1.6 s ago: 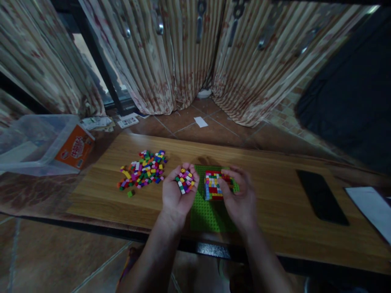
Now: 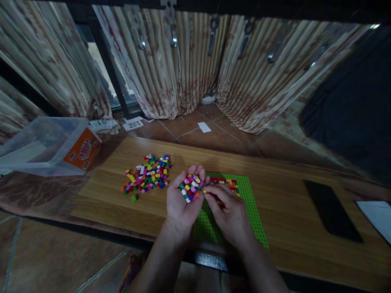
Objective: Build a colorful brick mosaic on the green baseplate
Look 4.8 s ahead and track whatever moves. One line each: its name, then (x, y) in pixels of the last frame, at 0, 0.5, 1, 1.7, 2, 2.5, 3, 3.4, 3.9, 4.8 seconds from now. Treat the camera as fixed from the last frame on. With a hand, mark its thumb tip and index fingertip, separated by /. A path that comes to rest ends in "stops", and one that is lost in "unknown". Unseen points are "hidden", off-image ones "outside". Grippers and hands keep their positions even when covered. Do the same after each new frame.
handful of colorful bricks: (191, 187) (190, 187) (185, 186) (186, 186) (186, 186) (190, 189) (195, 190) (189, 190) (185, 188) (183, 185)
small yellow brick: (205, 192) (227, 185) (220, 191) (224, 187) (222, 188) hidden hidden hidden hidden hidden
small pink brick: hidden hidden hidden hidden hidden hidden (205, 191) (203, 198) (193, 206) (213, 197)
small green brick: hidden hidden hidden hidden hidden hidden hidden (199, 198) (189, 207) (185, 206)
left hand: (188, 172)/(192, 170) (185, 172)/(189, 169) (181, 172)/(186, 168) (182, 172)/(185, 168) (182, 172)/(186, 169) (188, 174)/(192, 170) (193, 175)/(197, 170) (186, 176)/(189, 174) (179, 171)/(186, 177) (178, 171)/(182, 178)
right hand: (207, 195)/(201, 193) (227, 189)/(223, 187) (223, 192)/(220, 194) (225, 190)/(223, 190) (223, 189)/(222, 189) (222, 189)/(218, 185) (209, 193)/(207, 190) (204, 201)/(203, 200) (195, 209)/(190, 207) (190, 203)/(184, 204)

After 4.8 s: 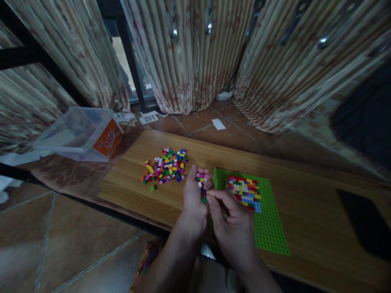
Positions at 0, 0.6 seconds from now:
handful of colorful bricks: (201, 180) (192, 180)
small pink brick: (233, 194) (244, 190)
small green brick: (205, 200) (192, 191)
left hand: (196, 165)/(201, 172) (188, 163)/(190, 166)
right hand: (210, 198)/(204, 198) (249, 192)/(243, 191)

